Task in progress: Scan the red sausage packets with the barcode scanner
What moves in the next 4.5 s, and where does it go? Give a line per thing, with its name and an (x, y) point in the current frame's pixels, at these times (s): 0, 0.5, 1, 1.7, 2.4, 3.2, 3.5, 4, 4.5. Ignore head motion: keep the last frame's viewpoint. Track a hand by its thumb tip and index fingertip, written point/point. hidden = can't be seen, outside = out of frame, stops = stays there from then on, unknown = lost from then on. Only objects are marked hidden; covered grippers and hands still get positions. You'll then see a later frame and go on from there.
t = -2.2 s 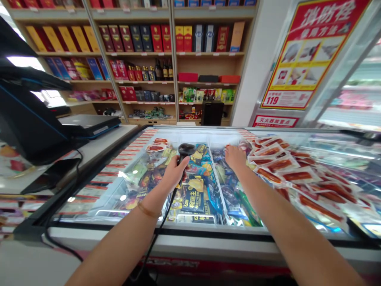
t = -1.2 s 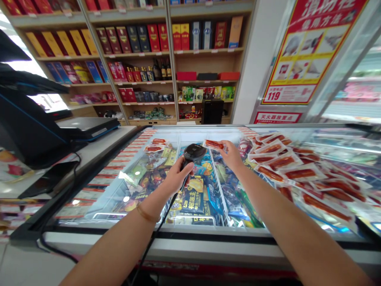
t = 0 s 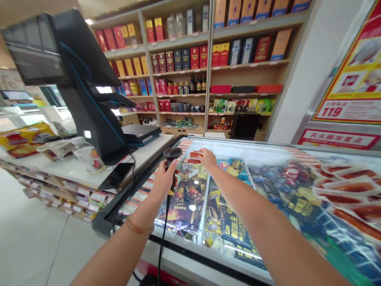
black barcode scanner: (172, 156) (212, 157) (248, 172) (241, 171) (243, 173) (243, 174) (244, 174) (255, 177) (262, 180)
red sausage packet: (196, 155) (200, 157) (204, 159) stops
red sausage packet: hidden hidden hidden hidden (308, 176) (267, 184) (267, 186) (278, 180) (283, 179)
left hand: (179, 159)/(174, 165) (218, 158)/(212, 165) (257, 178)/(245, 181) (249, 179)/(239, 180) (252, 180)/(240, 181) (251, 182)/(241, 182) (252, 183)/(241, 183) (263, 190)/(249, 187) (269, 194)/(254, 191)
right hand: (200, 156)/(198, 153) (245, 165)/(241, 159) (302, 184)/(300, 178) (316, 195)/(313, 195) (302, 191)/(292, 187) (265, 190)/(270, 182) (267, 192)/(272, 182) (280, 184)/(273, 176) (278, 183)/(281, 175)

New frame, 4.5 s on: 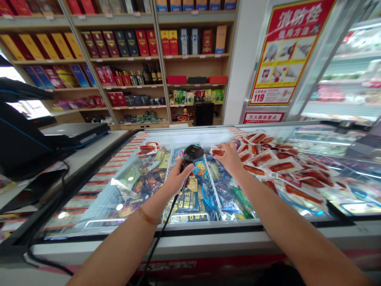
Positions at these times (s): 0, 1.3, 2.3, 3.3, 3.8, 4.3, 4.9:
black barcode scanner: (192, 155) (190, 155) (191, 155) (197, 155) (199, 157) (188, 152) (92, 149)
red sausage packet: (218, 152) (220, 148) (219, 151) (222, 137) (224, 137) (218, 141) (145, 146)
left hand: (195, 164)/(190, 166) (193, 163)/(188, 165) (194, 164)/(189, 166) (198, 167)/(196, 165) (198, 168)/(197, 169) (190, 157)/(187, 163) (97, 149)/(99, 159)
right hand: (215, 156)/(216, 149) (217, 152)/(220, 149) (216, 156)/(222, 152) (212, 150)/(221, 143) (212, 150)/(222, 142) (208, 152)/(218, 145) (135, 155)/(139, 151)

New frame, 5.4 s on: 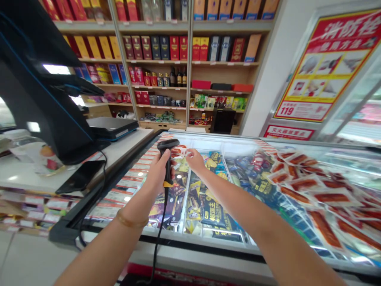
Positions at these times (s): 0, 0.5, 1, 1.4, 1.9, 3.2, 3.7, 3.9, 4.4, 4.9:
black barcode scanner: (167, 148) (214, 157) (212, 162) (217, 163) (228, 168) (149, 142) (165, 142) (194, 151) (215, 162) (217, 164)
red sausage packet: (280, 178) (275, 177) (240, 162) (237, 167) (244, 162) (188, 143) (178, 149) hidden hidden hidden
red sausage packet: (296, 195) (296, 195) (296, 195) (296, 195) (296, 195) (296, 195) (296, 195) (296, 195) (263, 180) (240, 172)
left hand: (172, 148)/(169, 157) (221, 161)/(212, 166) (219, 169)/(211, 170) (223, 172)/(214, 172) (230, 180)/(223, 177) (158, 143)/(153, 149) (172, 144)/(167, 150) (199, 152)/(194, 158) (221, 170)/(211, 171) (222, 172)/(212, 173)
right hand: (187, 157)/(185, 151) (278, 177)/(267, 168) (242, 166)/(239, 160) (233, 168)/(236, 161) (240, 165)/(242, 156) (190, 147)/(191, 141) (205, 156)/(203, 149) (242, 171)/(239, 164) (267, 180)/(263, 180) (239, 174)/(240, 168)

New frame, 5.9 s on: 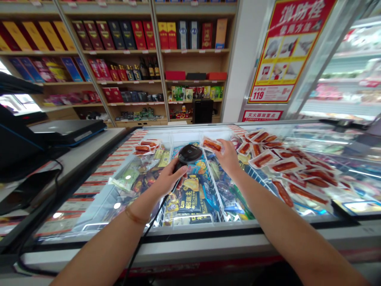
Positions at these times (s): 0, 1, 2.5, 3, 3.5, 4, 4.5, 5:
black barcode scanner: (189, 156) (90, 145) (181, 150) (188, 152) (196, 156) (194, 153) (195, 154) (157, 139)
red sausage packet: (212, 145) (145, 141) (149, 140) (149, 140) (149, 140) (149, 140) (149, 140) hidden
red sausage packet: hidden hidden (211, 160) (215, 159) (218, 148) (217, 145) (217, 144) (195, 147)
left hand: (190, 167)/(186, 166) (96, 144)/(100, 155) (188, 155)/(183, 158) (193, 159)/(187, 162) (199, 164)/(193, 167) (197, 163)/(192, 165) (197, 164)/(192, 167) (162, 141)/(159, 150)
right hand: (216, 149)/(216, 140) (154, 142)/(152, 139) (214, 162)/(208, 155) (222, 161)/(221, 158) (224, 147)/(225, 148) (223, 144)/(228, 149) (224, 144)/(228, 149) (203, 148)/(207, 148)

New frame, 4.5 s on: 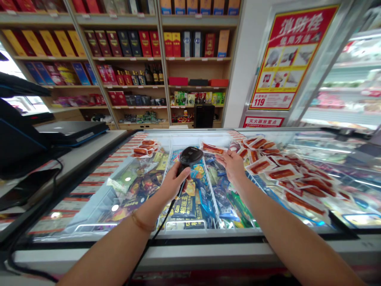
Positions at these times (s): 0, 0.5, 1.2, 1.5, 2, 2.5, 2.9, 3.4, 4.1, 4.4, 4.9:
black barcode scanner: (190, 158) (153, 142) (109, 150) (163, 147) (180, 158) (179, 157) (180, 157) (188, 159) (191, 161) (190, 160) (116, 150)
red sausage packet: (213, 149) (191, 151) (143, 145) (143, 145) hidden hidden hidden hidden hidden hidden hidden
red sausage packet: hidden (240, 154) (240, 154) (240, 154) (217, 161) (212, 163) (212, 163) (214, 151) (212, 148) (214, 149) (172, 144)
left hand: (191, 168)/(187, 171) (158, 144)/(155, 153) (116, 151)/(117, 161) (167, 147)/(165, 156) (185, 162)/(181, 168) (185, 163)/(180, 167) (184, 164)/(180, 167) (189, 170)/(186, 171) (193, 173)/(188, 174) (192, 172)/(187, 172) (122, 151)/(123, 160)
right hand: (220, 149)/(225, 154) (200, 153)/(204, 153) (172, 149)/(172, 146) (214, 154)/(213, 149) (215, 160)/(218, 160) (220, 157)/(213, 149) (213, 166)/(213, 160) (215, 155)/(216, 148) (214, 152)/(214, 144) (215, 154)/(214, 145) (177, 148)/(177, 145)

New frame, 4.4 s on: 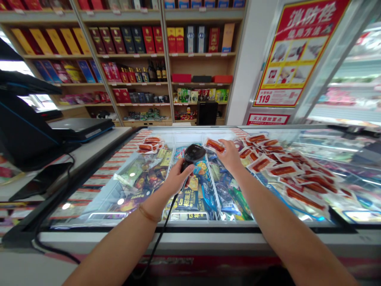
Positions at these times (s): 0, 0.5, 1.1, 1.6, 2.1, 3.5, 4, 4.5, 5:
black barcode scanner: (193, 155) (123, 145) (101, 155) (174, 148) (179, 155) (189, 156) (186, 156) (94, 156) (109, 157)
red sausage packet: (215, 145) (176, 140) (148, 144) stops
red sausage packet: hidden hidden hidden (235, 149) (217, 160) (213, 146) (212, 146) (154, 155) (151, 159)
left hand: (195, 166)/(190, 167) (129, 146)/(129, 155) (104, 156)/(107, 166) (178, 150)/(175, 157) (183, 161)/(178, 165) (189, 169)/(185, 170) (188, 166)/(184, 166) (101, 153)/(103, 164) (113, 156)/(116, 166)
right hand: (217, 150)/(216, 141) (180, 144)/(180, 141) (159, 147)/(154, 143) (226, 154)/(230, 149) (222, 151)/(218, 149) (217, 151)/(215, 143) (216, 153)/(212, 145) (160, 158)/(157, 153) (154, 159)/(153, 157)

